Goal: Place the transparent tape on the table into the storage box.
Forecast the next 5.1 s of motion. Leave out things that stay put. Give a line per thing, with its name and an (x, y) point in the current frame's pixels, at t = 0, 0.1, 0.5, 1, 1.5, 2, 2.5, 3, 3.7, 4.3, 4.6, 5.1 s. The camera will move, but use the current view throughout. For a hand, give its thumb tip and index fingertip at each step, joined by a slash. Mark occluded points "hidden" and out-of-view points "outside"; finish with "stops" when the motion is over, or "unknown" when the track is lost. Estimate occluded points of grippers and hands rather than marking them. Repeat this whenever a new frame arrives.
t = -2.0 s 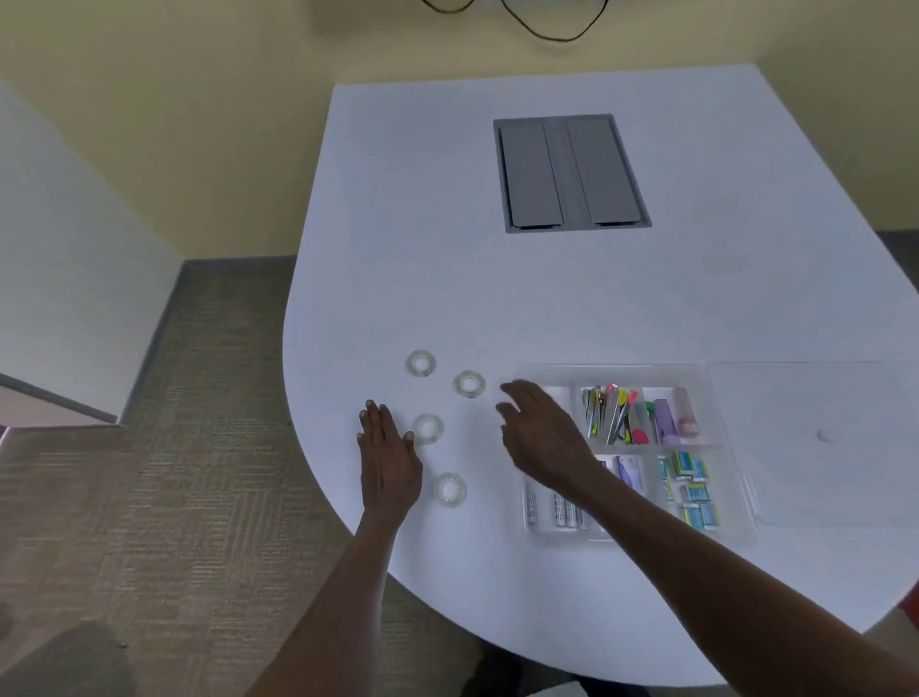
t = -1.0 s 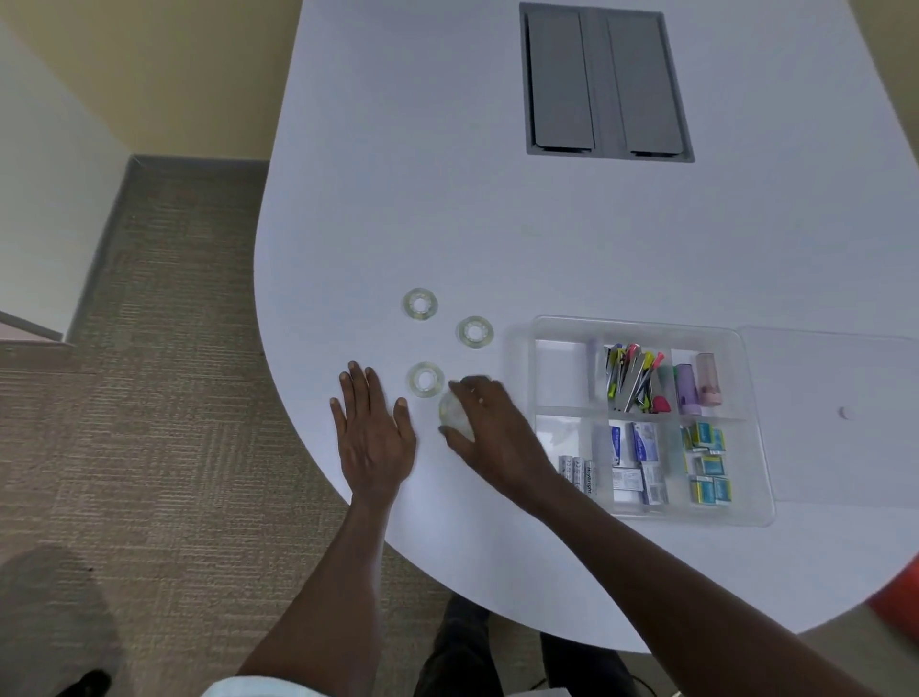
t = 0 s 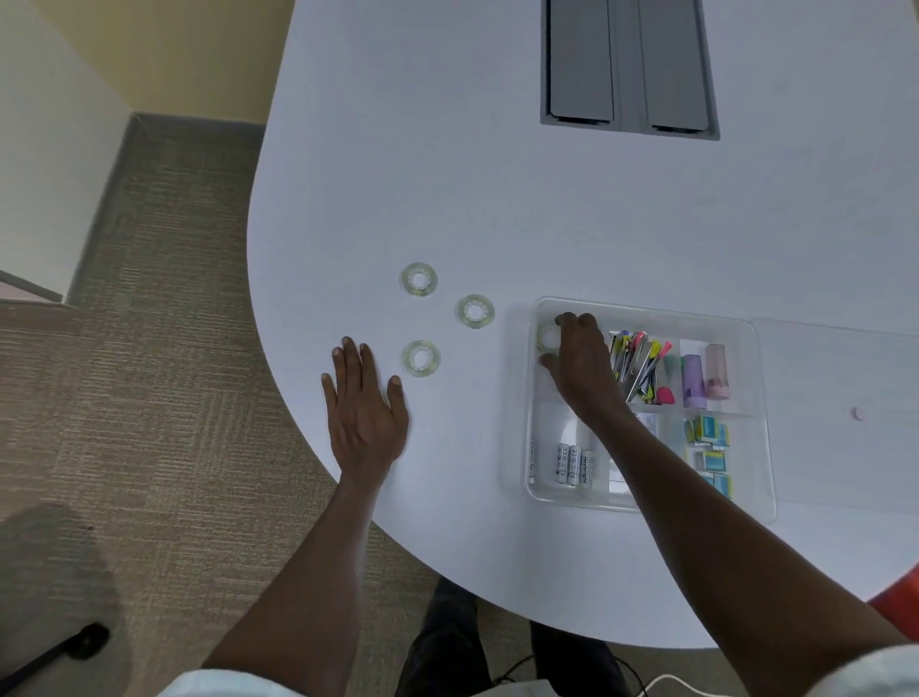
clear tape roll: (421, 358) (421, 358) (421, 358) (423, 357) (496, 332) (562, 360) (550, 376) stops
clear tape roll: (475, 310) (475, 310) (475, 310) (475, 310) (475, 310) (475, 310) (475, 310) (475, 310) (467, 310) (579, 320) (564, 339) (553, 335)
right hand: (549, 363)/(560, 329) (566, 361)/(567, 323) (467, 372)/(455, 332) (428, 365)/(414, 350) (497, 357)/(503, 316) (556, 372)/(578, 362) (550, 376)/(570, 354) (546, 317)/(551, 324) (483, 315)/(465, 297) (567, 335)/(588, 300) (558, 358)/(575, 330) (550, 353)/(566, 335)

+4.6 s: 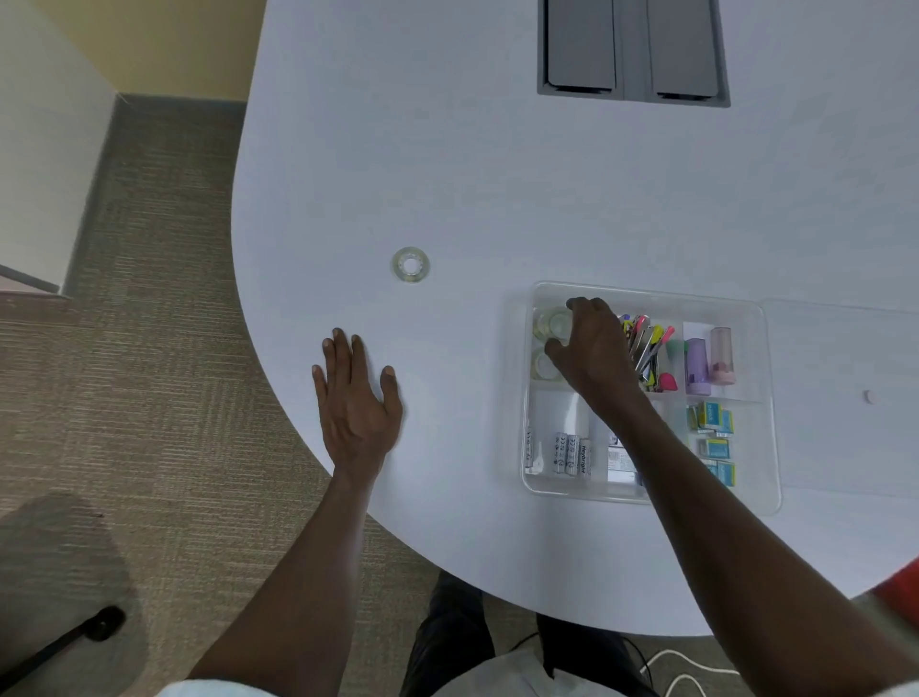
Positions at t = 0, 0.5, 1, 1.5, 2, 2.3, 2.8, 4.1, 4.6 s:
clear tape roll: (411, 264) (411, 264) (411, 264) (411, 264) (411, 264) (412, 277) (552, 288) (551, 360) (548, 362)
right hand: (555, 345)/(572, 315) (547, 339)/(563, 320) (547, 345)/(564, 317) (558, 306)/(571, 273) (414, 288)/(393, 239) (427, 279)/(409, 268) (541, 311)/(554, 266) (551, 363)/(563, 338) (562, 360)/(568, 335)

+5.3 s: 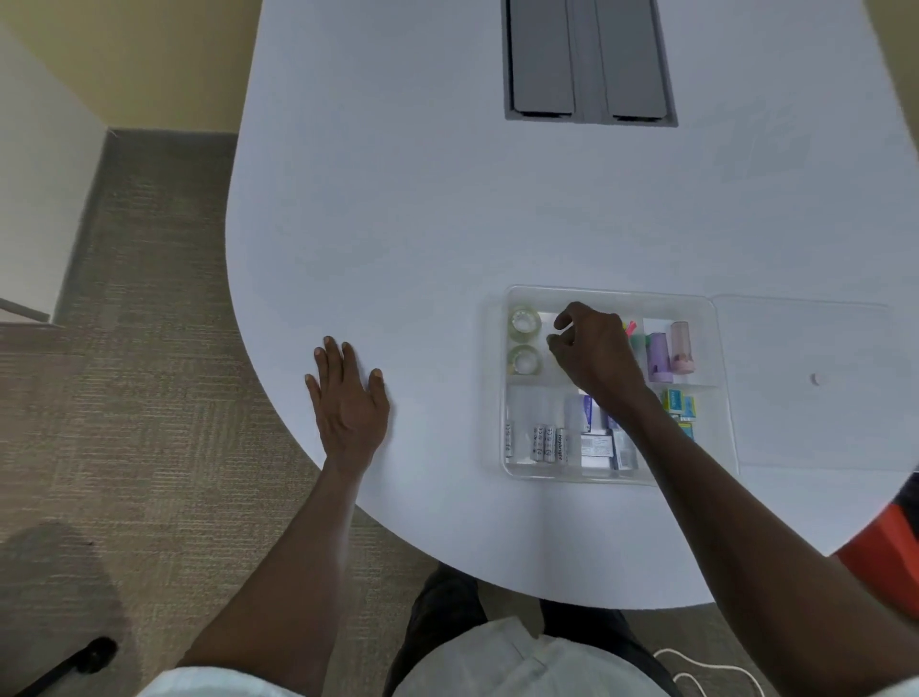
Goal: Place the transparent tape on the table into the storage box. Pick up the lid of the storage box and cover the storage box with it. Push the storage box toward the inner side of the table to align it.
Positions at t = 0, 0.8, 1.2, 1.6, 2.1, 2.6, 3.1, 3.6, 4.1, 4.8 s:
clear plastic lid: (814, 379) (814, 379) (814, 379) (833, 374) (849, 160) (794, 113) (625, 301) (600, 372) (597, 378) (598, 381)
left hand: (373, 373)/(341, 348) (549, 346)/(519, 302) (576, 358)/(548, 311) (596, 340)/(563, 301) (639, 277)/(614, 248) (575, 204)/(552, 197) (506, 329)/(521, 342) (503, 398)/(492, 385) (505, 411)/(492, 400) (554, 485)/(488, 427)
right hand: (556, 335)/(561, 326) (760, 399)/(758, 398) (742, 408)/(747, 409) (781, 388)/(786, 391) outside outside (783, 349)/(782, 343) (734, 407)/(731, 411) (730, 408)/(726, 397) (700, 491)/(726, 460)

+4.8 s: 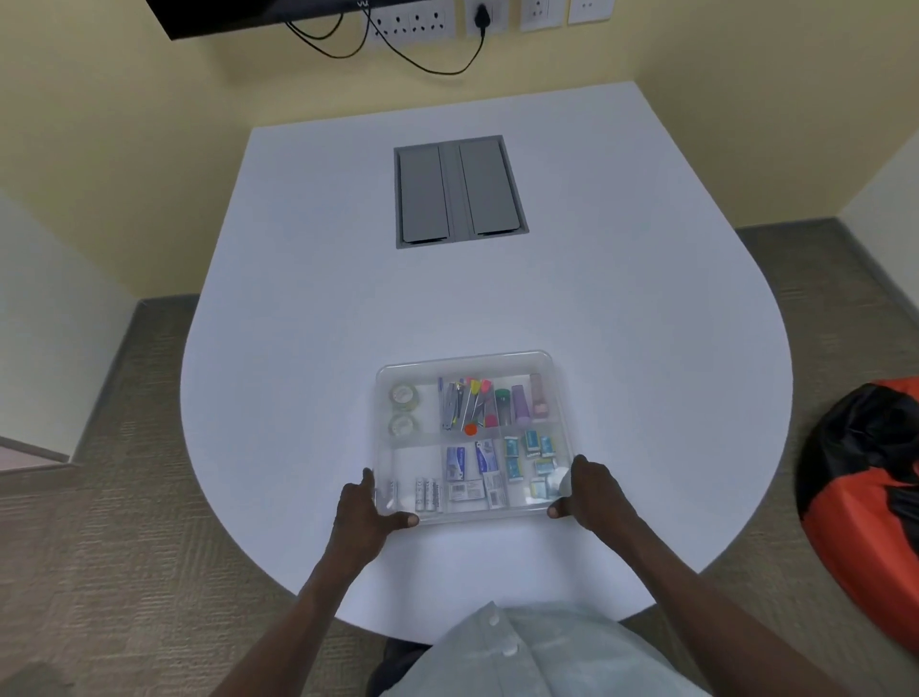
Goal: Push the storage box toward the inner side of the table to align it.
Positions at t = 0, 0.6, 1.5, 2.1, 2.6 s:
left hand: (419, 522)/(372, 481) (439, 444)/(379, 403) (447, 420)/(400, 380) (468, 433)/(433, 358) (470, 436)/(430, 358)
right hand: (553, 514)/(574, 484) (516, 435)/(562, 395) (492, 416)/(527, 367) (482, 428)/(484, 349) (482, 428)/(488, 350)

